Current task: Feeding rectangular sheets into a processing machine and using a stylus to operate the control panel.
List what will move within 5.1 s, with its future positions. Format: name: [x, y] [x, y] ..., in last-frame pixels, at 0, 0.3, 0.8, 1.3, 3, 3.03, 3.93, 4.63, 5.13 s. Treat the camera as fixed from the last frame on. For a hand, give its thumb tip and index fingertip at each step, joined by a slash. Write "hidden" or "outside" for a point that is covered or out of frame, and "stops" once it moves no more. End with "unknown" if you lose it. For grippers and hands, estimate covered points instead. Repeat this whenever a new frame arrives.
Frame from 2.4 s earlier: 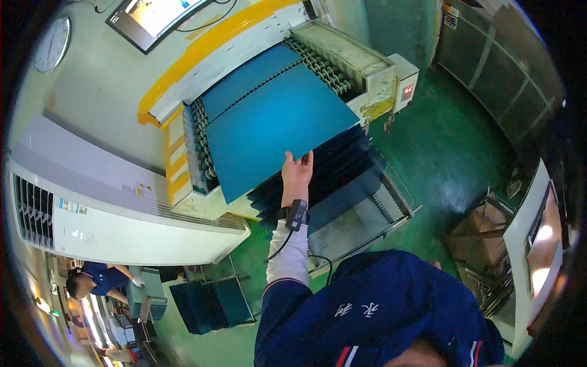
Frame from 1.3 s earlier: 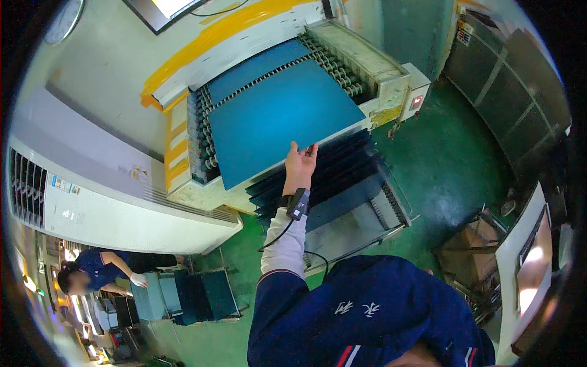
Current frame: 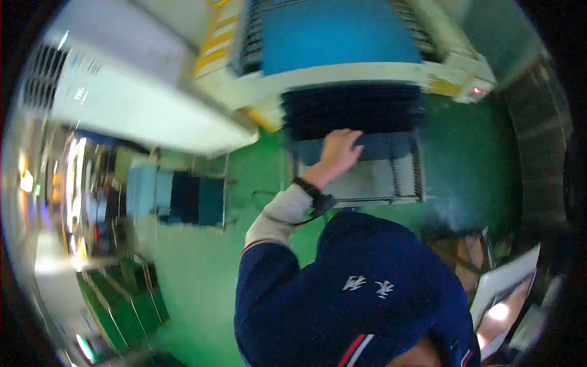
blue rectangular sheet: [369, 148] [354, 149] [355, 150] [361, 143] [362, 144] [361, 143] [365, 145] [367, 146] [361, 142]
left hand: [361, 147]/[360, 134] [361, 144]/[360, 142] [358, 146]/[358, 144] [349, 138]/[345, 129] [351, 143]/[347, 131] [350, 142]/[347, 131] [358, 144]/[352, 133] [360, 147]/[353, 134] [346, 141]/[345, 130]
right hand: [414, 254]/[413, 253] [422, 245]/[422, 245] [417, 242]/[417, 242] [402, 247]/[403, 247] [391, 251]/[393, 252] stops

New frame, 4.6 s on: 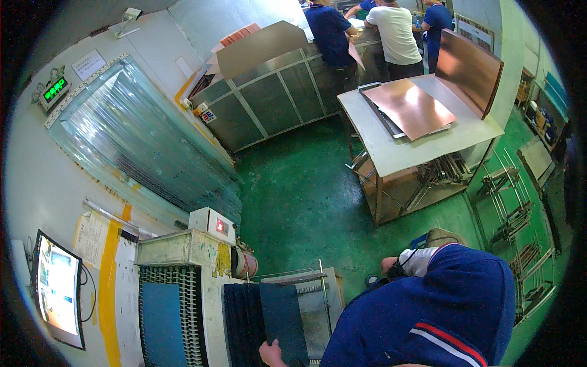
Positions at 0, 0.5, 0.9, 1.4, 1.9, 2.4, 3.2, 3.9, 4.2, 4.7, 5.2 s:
blue rectangular sheet: [283, 323] [283, 324] [283, 324] [284, 323] [283, 324] [283, 323] [281, 324] [282, 324] [277, 324] [251, 325] [193, 351]
left hand: [278, 339]/[269, 342] [277, 344]/[268, 343] [277, 344]/[269, 343] [278, 343]/[269, 343] [277, 343]/[270, 343] [278, 342]/[271, 342] [278, 343]/[270, 343] [275, 348]/[269, 350] [268, 351]/[260, 353] outside outside

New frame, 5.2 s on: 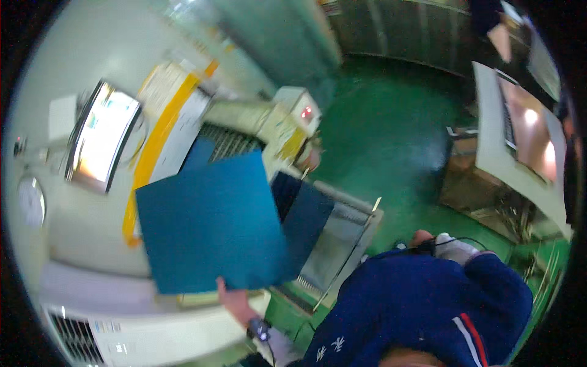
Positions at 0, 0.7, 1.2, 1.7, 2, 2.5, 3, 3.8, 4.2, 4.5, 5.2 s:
blue rectangular sheet: [213, 225] [182, 249] [181, 231] [183, 224] [184, 224] [215, 198] [209, 194] stops
left hand: [219, 283]/[219, 275] [238, 241]/[241, 236] [236, 218]/[243, 212] [234, 215]/[244, 209] [230, 223]/[237, 216] [228, 212]/[239, 206] [273, 240]/[265, 236] [288, 253]/[273, 246] [286, 252]/[277, 246] [284, 251]/[277, 248] [287, 246]/[279, 245]
right hand: [412, 244]/[416, 243] [419, 240]/[423, 240] [423, 243]/[426, 243] [422, 245]/[425, 244] [418, 245]/[420, 245] [413, 251]/[415, 251] [412, 252]/[415, 252] [414, 249]/[417, 249] [417, 248]/[420, 247] [417, 248]/[419, 248] [422, 250]/[427, 250]

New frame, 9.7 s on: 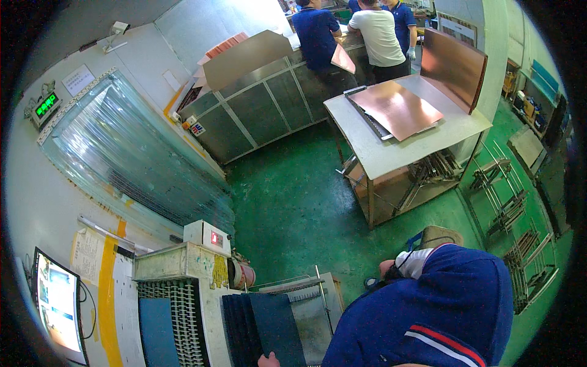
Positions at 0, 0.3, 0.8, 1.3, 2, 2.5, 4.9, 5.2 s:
blue rectangular sheet: [276, 330] [277, 330] [277, 330] [275, 328] [272, 325] [200, 326] [157, 350] [180, 336]

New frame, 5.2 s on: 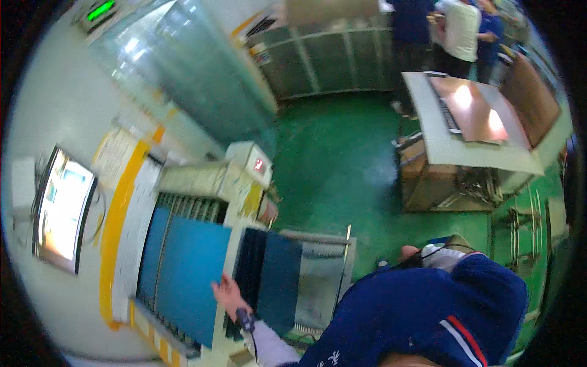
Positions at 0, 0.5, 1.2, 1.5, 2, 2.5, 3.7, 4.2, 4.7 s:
left hand: [211, 281]/[216, 273] [226, 278]/[232, 273] [284, 304]/[274, 300] [277, 306]/[263, 302] [279, 306]/[266, 303] [274, 301]/[264, 299] stops

